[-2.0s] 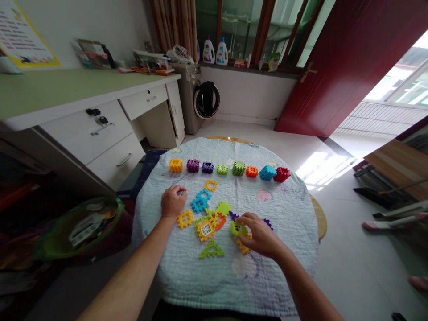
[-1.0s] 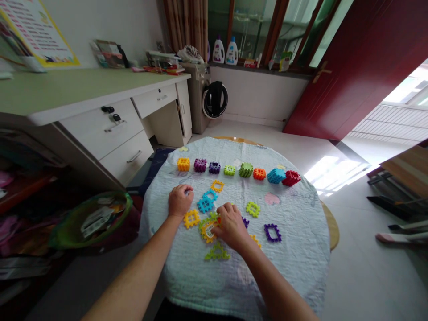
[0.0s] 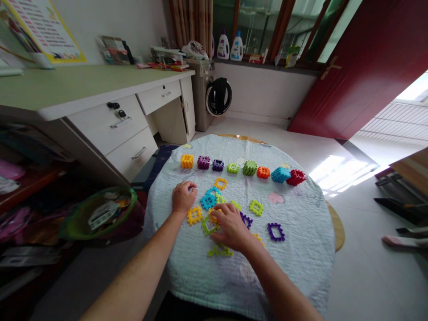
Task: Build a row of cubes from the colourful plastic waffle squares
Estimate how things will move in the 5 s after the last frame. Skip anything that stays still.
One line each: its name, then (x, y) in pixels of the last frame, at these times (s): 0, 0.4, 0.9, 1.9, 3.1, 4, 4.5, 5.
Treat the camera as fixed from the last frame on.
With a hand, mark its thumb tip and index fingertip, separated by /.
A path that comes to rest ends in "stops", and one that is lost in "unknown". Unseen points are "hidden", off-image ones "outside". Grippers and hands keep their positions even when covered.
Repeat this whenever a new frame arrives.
lime green waffle square with cut-outs: (256, 208) (256, 208) (256, 208) (256, 208) (257, 208) (230, 166) stops
lime green waffle square frame: (209, 226) (206, 225) (231, 196) (243, 190) (257, 204) (231, 165) stops
right hand: (213, 232)/(209, 215) (205, 234)/(204, 232) (232, 191)/(228, 192) (242, 189)/(240, 184) (253, 214)/(253, 199) (233, 173)/(232, 163) (233, 170)/(230, 162) (215, 205)/(215, 190)

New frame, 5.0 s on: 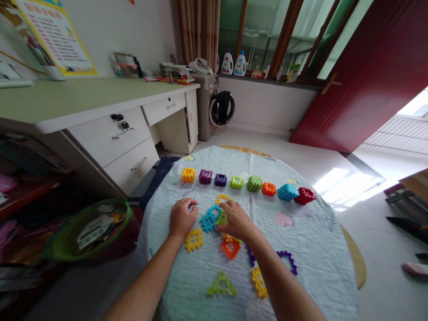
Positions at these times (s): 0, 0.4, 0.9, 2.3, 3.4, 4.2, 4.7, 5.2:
pair of blue waffle squares: (211, 218) (212, 218) (211, 216) (285, 191) (288, 189) stops
lime green waffle triangle: (221, 218) hidden hidden (226, 227) stops
left hand: (194, 207)/(197, 206) (194, 207)/(197, 206) (194, 207)/(197, 205) (192, 206)/(193, 205) (192, 206)/(193, 205) (192, 207)/(194, 205) (192, 207)/(194, 205) (203, 209)/(206, 200)
right hand: (218, 227)/(217, 209) (219, 229)/(216, 227) (215, 223)/(206, 209) (284, 201)/(278, 188) (294, 197)/(284, 181) (277, 205)/(271, 191) (274, 220)/(272, 215) (273, 219)/(273, 215)

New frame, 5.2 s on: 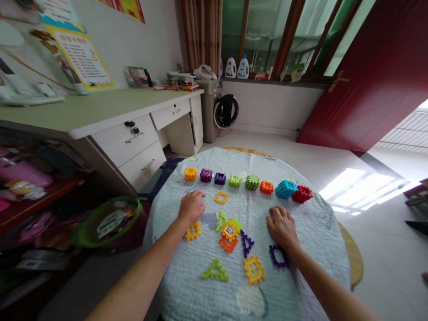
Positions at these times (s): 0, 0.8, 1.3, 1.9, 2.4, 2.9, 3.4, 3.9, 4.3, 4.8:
yellow waffle square frame: (221, 198) (207, 206) (207, 207) (194, 228) (194, 228) (189, 175) (192, 170) stops
yellow waffle square with cross: (193, 231) (193, 231) (193, 231) (193, 232) (194, 231) (189, 177) (192, 172) (191, 172) (191, 172) hidden
left hand: (202, 204)/(205, 197) (206, 204)/(214, 196) (204, 213)/(210, 203) (194, 235)/(198, 221) (193, 239)/(195, 227) (188, 183)/(190, 174) (186, 175)/(193, 168) (188, 176)/(194, 164) (210, 213)/(218, 201) (214, 229)/(221, 216)

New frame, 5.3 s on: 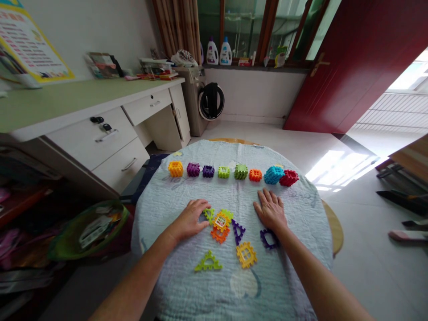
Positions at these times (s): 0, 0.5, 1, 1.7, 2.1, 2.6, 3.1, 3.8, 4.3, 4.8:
yellow waffle square with white window: (221, 221) (222, 220) (193, 214) (190, 221) stops
yellow waffle square with arched cut-outs: (246, 254) (246, 254) (246, 254) (246, 254) (246, 254) (247, 257) (223, 216) (224, 217) (191, 214) (190, 220)
left hand: (207, 223)/(212, 208) (221, 227)/(224, 220) (191, 210)/(194, 205) (187, 226)/(199, 219) (209, 234)/(214, 217) (248, 261)/(251, 256) (222, 219)/(228, 209) (221, 227)/(226, 215) (190, 221)/(198, 206) (187, 228)/(193, 216)

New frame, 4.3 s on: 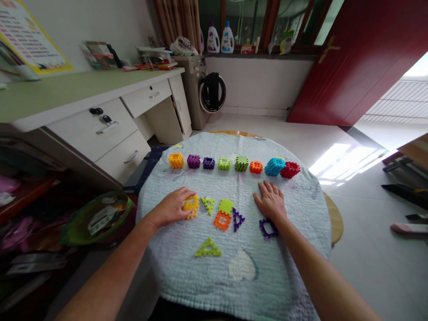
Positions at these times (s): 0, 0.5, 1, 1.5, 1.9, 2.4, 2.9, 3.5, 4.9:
yellow waffle square with white window: (190, 212) (189, 212) (180, 192) (176, 156) (177, 154) (176, 156) (177, 156) (174, 157) hidden
yellow waffle square with arched cut-outs: (191, 204) (190, 209) (181, 191) (176, 154) (177, 152) (177, 155) stops
left hand: (190, 210)/(198, 196) (188, 217)/(193, 206) (179, 199)/(186, 188) (171, 161)/(178, 152) (171, 161)/(178, 153) (172, 163)/(179, 152) (175, 163)/(180, 149) (207, 209)/(212, 201) (222, 209)/(221, 208)

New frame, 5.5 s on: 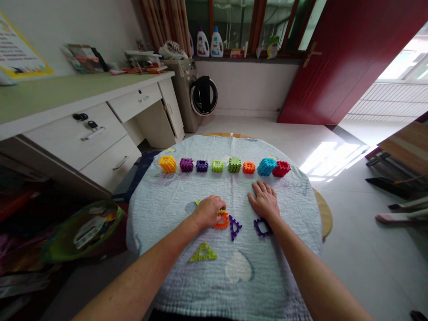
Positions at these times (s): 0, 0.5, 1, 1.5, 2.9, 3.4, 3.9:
solid lime green waffle square: (222, 210) (223, 212) (213, 198) stops
green waffle triangle: (203, 253) (203, 253) (203, 253) (203, 253) (196, 228) (197, 213) (203, 204)
left hand: (217, 215)/(223, 212) (221, 212)/(224, 210) (211, 193)/(218, 185) (211, 202)/(216, 187) (190, 238)/(204, 221) (198, 218)/(199, 212) (197, 210)/(209, 196)

